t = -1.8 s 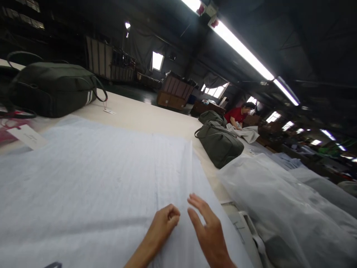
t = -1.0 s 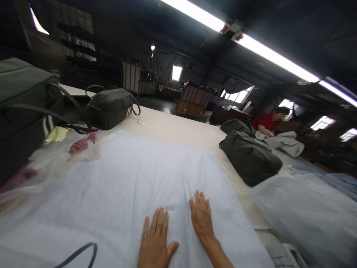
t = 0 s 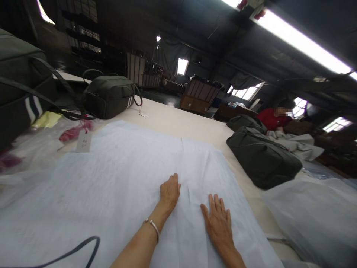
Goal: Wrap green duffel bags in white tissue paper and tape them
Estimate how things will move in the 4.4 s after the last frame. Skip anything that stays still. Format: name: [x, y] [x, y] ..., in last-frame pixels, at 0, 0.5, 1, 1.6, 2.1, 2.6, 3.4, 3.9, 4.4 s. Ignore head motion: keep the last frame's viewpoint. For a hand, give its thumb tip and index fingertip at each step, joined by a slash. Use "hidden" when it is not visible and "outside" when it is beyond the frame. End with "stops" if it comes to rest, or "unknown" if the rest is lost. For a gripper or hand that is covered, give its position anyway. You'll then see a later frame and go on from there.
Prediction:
wide white tissue paper sheet: [117, 190] [114, 189] outside stops
left hand: [177, 185]/[176, 177] [177, 183]/[176, 171] [175, 179]/[178, 167] [175, 178]/[177, 171] [174, 178]/[177, 171] [176, 175]/[175, 170] [177, 176]/[175, 168] unknown
right hand: [202, 207]/[210, 196] [184, 198]/[185, 182] [172, 204]/[177, 189] [171, 201]/[177, 187] [168, 199]/[174, 187] [301, 261]/[289, 254] outside outside [242, 215]/[248, 225]

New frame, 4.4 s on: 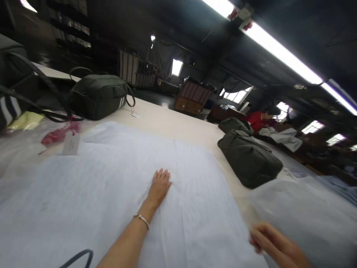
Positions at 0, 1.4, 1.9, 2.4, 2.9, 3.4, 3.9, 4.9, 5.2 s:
narrow white tissue paper sheet: [206, 201] [206, 201] [206, 201] [206, 201] [206, 201] outside outside stops
left hand: [168, 182]/[170, 175] [168, 182]/[171, 173] [170, 174]/[172, 164] unknown
right hand: [230, 216]/[235, 226] [164, 157]/[167, 153] outside unknown

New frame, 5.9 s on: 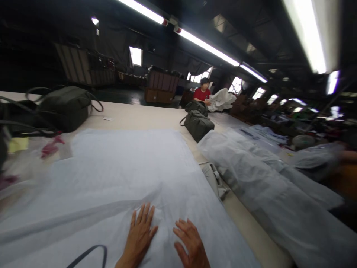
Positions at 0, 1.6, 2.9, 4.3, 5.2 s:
left hand: [151, 225]/[153, 209] [154, 230]/[155, 209] [156, 236]/[155, 209] [150, 244]/[152, 223] outside

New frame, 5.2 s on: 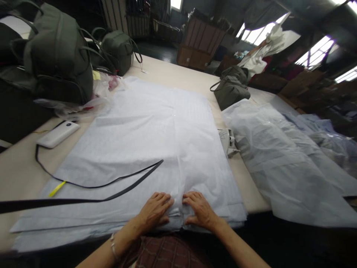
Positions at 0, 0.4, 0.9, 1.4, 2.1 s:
left hand: [168, 218]/[174, 203] [169, 212]/[169, 208] [168, 200]/[166, 193] [166, 200]/[167, 192] [169, 202]/[165, 196]
right hand: [183, 221]/[184, 204] [188, 198]/[189, 200] [179, 213]/[180, 212] [175, 198]/[171, 182] [175, 196]/[173, 180]

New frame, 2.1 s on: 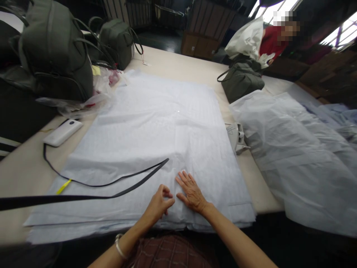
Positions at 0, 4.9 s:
wide white tissue paper sheet: [131, 149] [159, 106]
right hand: [178, 194]/[176, 178] [241, 137]/[241, 140]

